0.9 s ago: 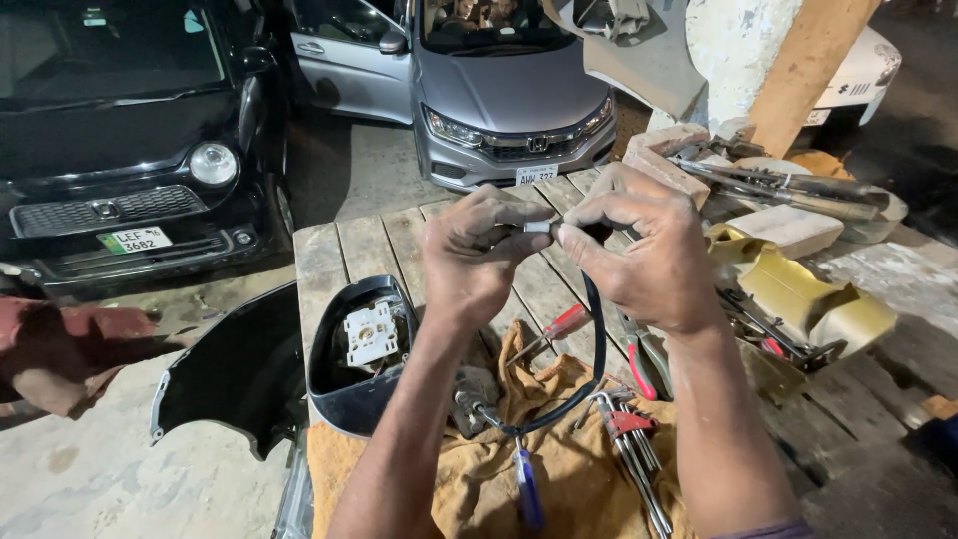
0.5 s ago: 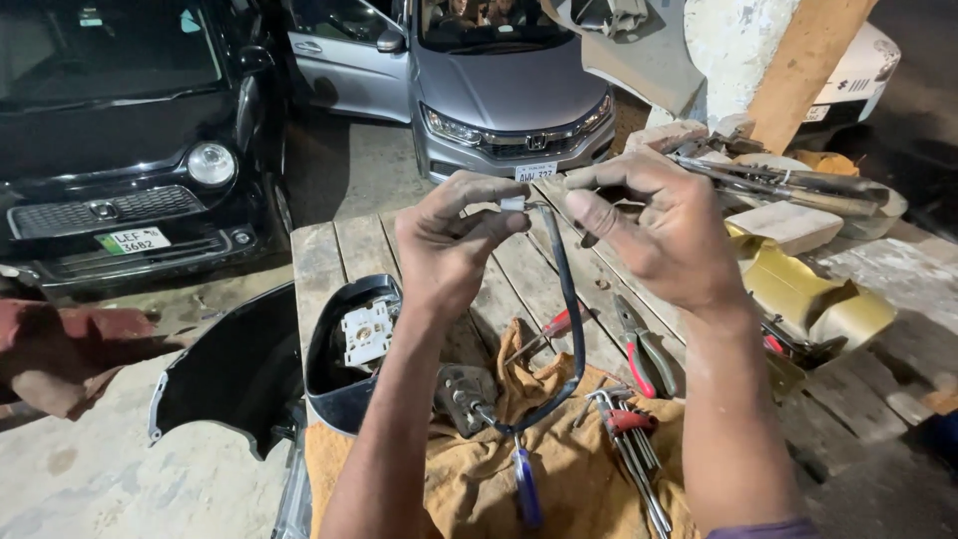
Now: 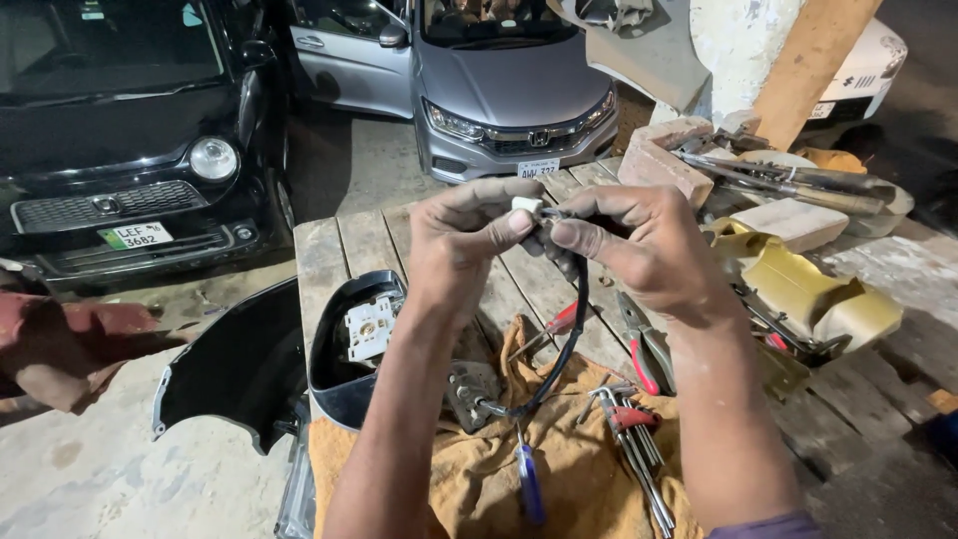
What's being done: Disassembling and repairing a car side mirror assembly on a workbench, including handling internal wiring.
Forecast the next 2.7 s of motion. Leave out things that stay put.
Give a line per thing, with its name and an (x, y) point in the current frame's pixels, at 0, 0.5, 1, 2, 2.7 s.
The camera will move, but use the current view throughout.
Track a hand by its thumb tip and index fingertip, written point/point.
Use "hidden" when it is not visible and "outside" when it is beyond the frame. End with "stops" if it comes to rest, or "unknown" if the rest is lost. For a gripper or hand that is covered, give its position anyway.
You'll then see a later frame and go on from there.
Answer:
black side mirror assembly: (359, 349) (359, 349) (359, 349) (392, 362) (448, 238)
black wiring cable with white connector: (581, 311) (577, 311) (593, 318) (519, 405) (523, 432)
left hand: (535, 212)/(532, 179) (517, 201)/(521, 182) (534, 197)/(526, 166) (420, 296)/(421, 288) (493, 240)/(501, 205)
right hand: (548, 224)/(547, 232) (558, 225)/(553, 197) (549, 207)/(556, 193) (464, 415)/(492, 380) (503, 234)/(483, 234)

